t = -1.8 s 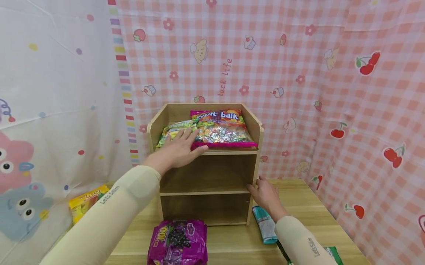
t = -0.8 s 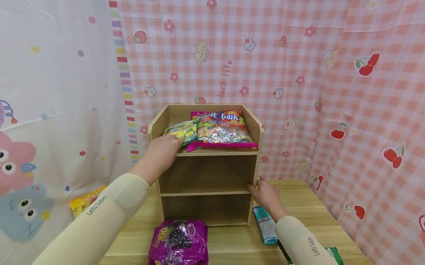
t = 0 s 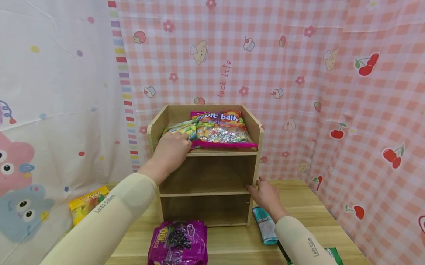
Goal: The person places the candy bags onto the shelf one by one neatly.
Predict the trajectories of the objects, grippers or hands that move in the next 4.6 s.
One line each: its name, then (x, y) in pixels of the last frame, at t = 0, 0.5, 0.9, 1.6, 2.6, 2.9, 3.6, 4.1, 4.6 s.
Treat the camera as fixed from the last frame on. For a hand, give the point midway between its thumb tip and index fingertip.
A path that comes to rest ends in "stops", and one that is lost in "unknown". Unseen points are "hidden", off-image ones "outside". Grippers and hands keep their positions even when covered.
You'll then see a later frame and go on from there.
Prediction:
left hand: (188, 147) (189, 150) (187, 143) (195, 143) (196, 144) (187, 146) (171, 155) (157, 166) (136, 173)

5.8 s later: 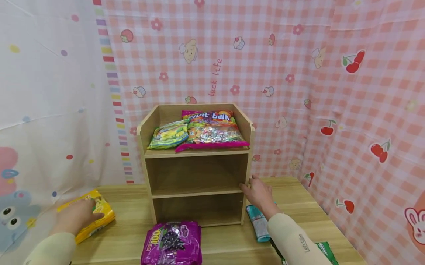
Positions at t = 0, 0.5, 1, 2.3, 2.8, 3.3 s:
yellow mango candy bag: (87, 213) (87, 211) (88, 211) (101, 215) stops
left hand: (104, 209) (102, 214) (100, 213) (89, 221) unknown

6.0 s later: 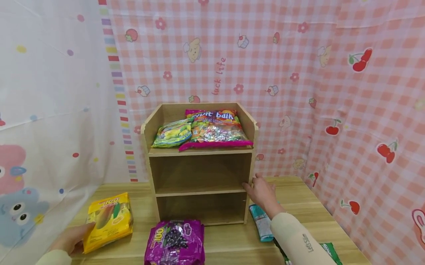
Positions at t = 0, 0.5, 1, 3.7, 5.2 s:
yellow mango candy bag: hidden hidden (113, 219) (125, 186) (183, 179)

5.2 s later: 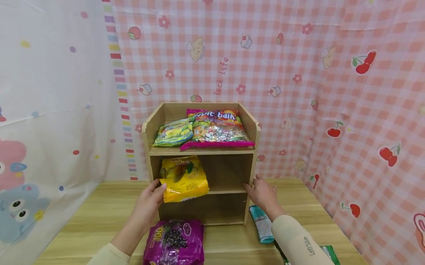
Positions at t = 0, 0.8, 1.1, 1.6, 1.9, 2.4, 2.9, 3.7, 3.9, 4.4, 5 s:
yellow mango candy bag: (184, 178) (181, 173) (180, 172) stops
left hand: (162, 179) (184, 183) (185, 181) (191, 191) (188, 193) (189, 191) (191, 188) stops

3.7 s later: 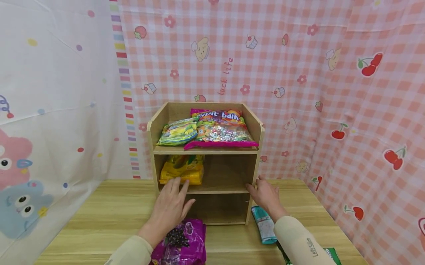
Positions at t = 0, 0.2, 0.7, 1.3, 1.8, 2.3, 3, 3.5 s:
left hand: (192, 186) (194, 186) (193, 186) (193, 186) (182, 188) (170, 185) (157, 173) (158, 166)

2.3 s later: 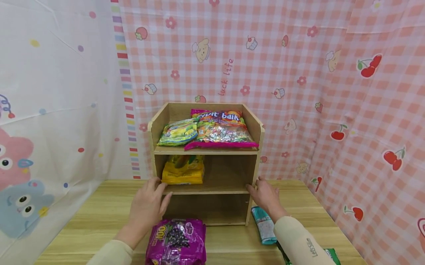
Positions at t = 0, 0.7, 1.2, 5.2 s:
left hand: (170, 185) (157, 173) (158, 167) (159, 172)

